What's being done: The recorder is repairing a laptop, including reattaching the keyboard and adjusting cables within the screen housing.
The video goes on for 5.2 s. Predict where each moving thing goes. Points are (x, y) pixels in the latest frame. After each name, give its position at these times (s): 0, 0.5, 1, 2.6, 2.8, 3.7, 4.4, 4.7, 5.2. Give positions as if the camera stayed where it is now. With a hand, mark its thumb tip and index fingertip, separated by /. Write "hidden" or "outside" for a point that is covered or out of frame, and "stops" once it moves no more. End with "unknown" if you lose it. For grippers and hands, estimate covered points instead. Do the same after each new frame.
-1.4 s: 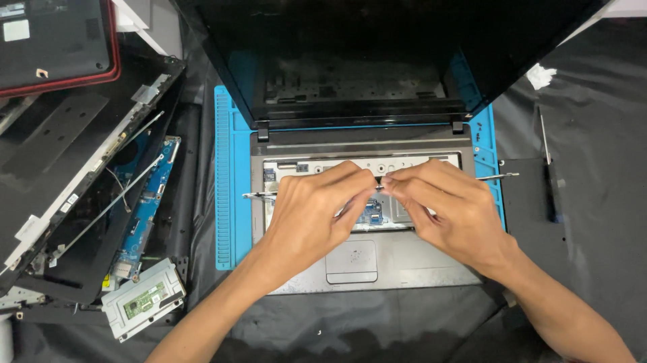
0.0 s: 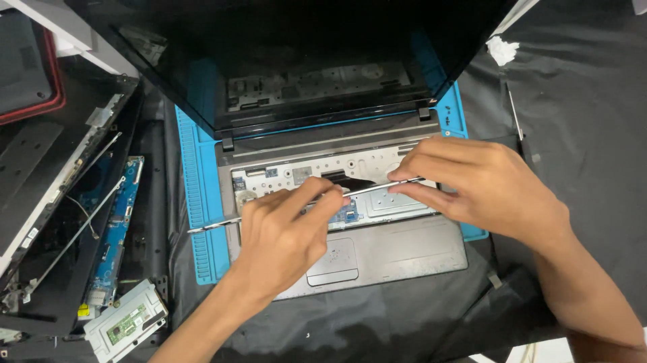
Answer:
black laptop keyboard with silver back: (313, 204) (314, 196) (304, 196) (319, 183) (325, 177) (323, 187) (318, 195) (315, 191) (312, 187)
left hand: (323, 209)/(337, 204) (326, 202)/(326, 189) (336, 207)/(352, 186) (354, 202)/(396, 165) (366, 195)/(405, 162) (421, 193)/(435, 171) (414, 197)/(436, 165) (410, 198)/(431, 177) (410, 198)/(432, 182)
right hand: (394, 199)/(398, 177) (385, 209)/(382, 184) (380, 212)/(375, 187) unknown

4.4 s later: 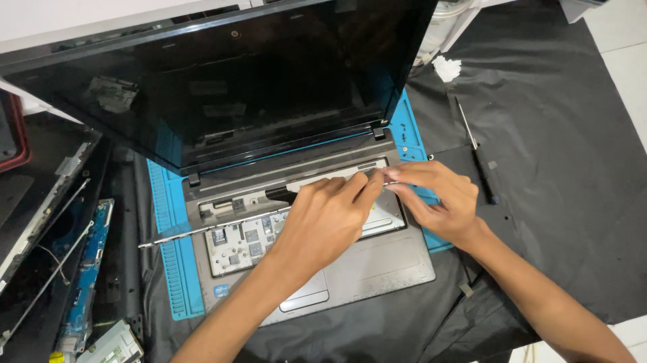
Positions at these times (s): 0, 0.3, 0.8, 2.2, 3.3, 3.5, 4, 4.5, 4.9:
black laptop keyboard with silver back: (268, 211) (264, 207) (262, 203) (294, 202) (325, 271) (329, 271) (501, 167) (377, 168) (358, 174)
left hand: (360, 203)/(375, 172) (356, 205)/(372, 183) (356, 205)/(373, 188) (205, 259)/(208, 252) (231, 270)/(233, 248) (288, 264)/(285, 240) (273, 299)/(323, 232) (273, 198)/(274, 186) (253, 213)/(282, 192)
right hand: (390, 184)/(397, 173) (392, 193)/(394, 182) (397, 194)/(397, 186) (399, 168)/(403, 167) (375, 278)/(345, 268) (376, 284)/(347, 273) (447, 248)/(464, 198) (466, 151)/(507, 117) (467, 151)/(507, 134)

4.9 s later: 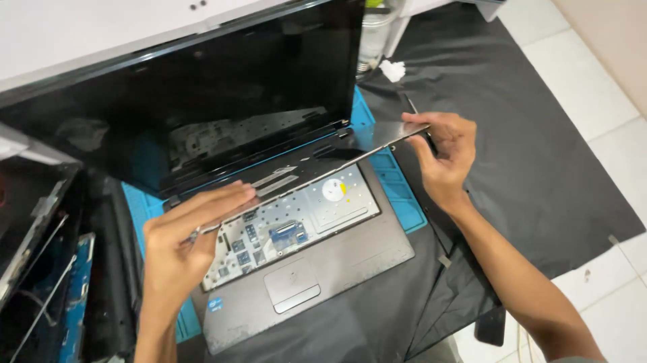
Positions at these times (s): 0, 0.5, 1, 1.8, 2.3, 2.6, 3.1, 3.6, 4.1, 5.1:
black laptop keyboard with silver back: (313, 167) (308, 168) (302, 167) (301, 174) (365, 169) (352, 108) (323, 172) (321, 173) (324, 182) (271, 216)
left hand: (222, 213)/(244, 190) (220, 201)/(238, 185) (204, 205)/(228, 182) (202, 208)/(217, 185) (250, 205)/(249, 193) (288, 219)/(285, 186) (230, 213)/(220, 196) (225, 217)/(223, 212) (237, 217)/(235, 209) (157, 265)/(149, 259)
right hand: (410, 137)/(436, 117) (413, 144)/(433, 137) (410, 144)/(422, 138) (398, 151)/(415, 132) (446, 159)/(434, 141) (371, 180)/(381, 158) (372, 166)/(349, 161) (373, 164)/(349, 165) (371, 169)/(350, 165) (366, 185)/(376, 165)

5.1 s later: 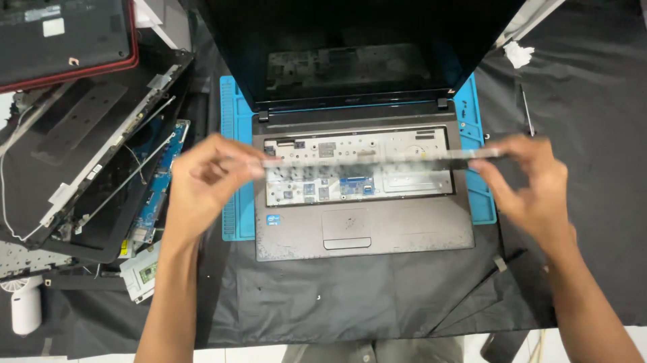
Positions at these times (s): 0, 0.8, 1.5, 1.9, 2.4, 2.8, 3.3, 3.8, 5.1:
black laptop keyboard with silver back: (374, 164) (363, 219) (369, 240) (368, 237) (361, 235) (362, 239) (361, 240) (361, 239) (359, 229)
left hand: (258, 172)/(254, 163) (362, 202)/(357, 198) (357, 193)/(355, 197) (351, 189)/(345, 171) (335, 186)/(337, 178) (333, 204)/(338, 192) (334, 205)/(340, 192) (332, 211)/(348, 193) (329, 212)/(347, 179)
right hand: (475, 168)/(501, 149) (434, 252)/(444, 230) (382, 204)/(364, 192) (371, 203)/(375, 193) (371, 197)/(377, 194) (371, 201)/(376, 195) (370, 200)/(376, 195) (368, 198)/(374, 195) (365, 219)/(365, 184)

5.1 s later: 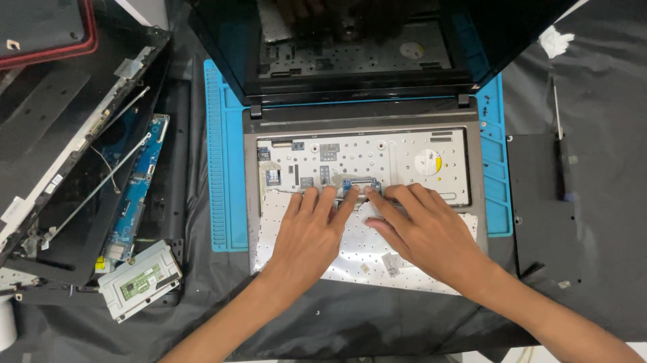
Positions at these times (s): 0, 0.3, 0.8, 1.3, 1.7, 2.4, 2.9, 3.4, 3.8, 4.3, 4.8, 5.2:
black laptop keyboard with silver back: (364, 242) (365, 245) (365, 245) (364, 246) (364, 246) (361, 247) (358, 241) (360, 225) (374, 180) (364, 174) stops
left hand: (330, 221)/(351, 185) (329, 227)/(351, 186) (332, 223)/(352, 187) (331, 222)/(353, 189) (335, 223)/(357, 191) (334, 226)/(350, 188) (347, 251)/(364, 198) (337, 255)/(347, 196) (304, 163)/(288, 145) (314, 154)/(291, 135) (321, 157)/(294, 135) (322, 160)/(291, 140)
right hand: (371, 230)/(372, 191) (370, 230)/(372, 192) (370, 231)/(373, 194) (372, 233)/(371, 195) (371, 231)/(371, 192) (369, 227)/(367, 186) (360, 233)/(367, 184) (411, 287)/(400, 222) (443, 171)/(462, 135) (421, 183)/(441, 125) (421, 182)/(448, 125) (416, 180)/(440, 126)

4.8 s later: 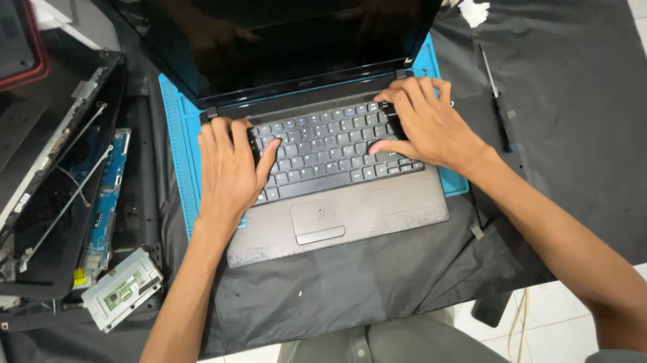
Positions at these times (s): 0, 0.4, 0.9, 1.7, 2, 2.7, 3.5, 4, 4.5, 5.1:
gray Acer laptop with black lid: (305, 81) (305, 81) (305, 81) (305, 81) (305, 81) (305, 81) (305, 81) (305, 81) (314, 108) (327, 148)
left hand: (278, 141)/(248, 125) (279, 145)/(248, 130) (254, 161)/(243, 139) (258, 172)/(224, 145) (263, 172)/(244, 148) (353, 160)/(353, 119) (316, 169)/(307, 124) (291, 169)/(281, 129) (288, 174)/(277, 134) (320, 268)/(332, 237)
right hand: (372, 151)/(386, 94) (370, 151)/(381, 97) (369, 146)/(378, 95) (374, 147)/(383, 97) (365, 146)/(372, 94) (361, 161)/(377, 111) (343, 161)/(346, 115) (347, 140)/(351, 104) unknown

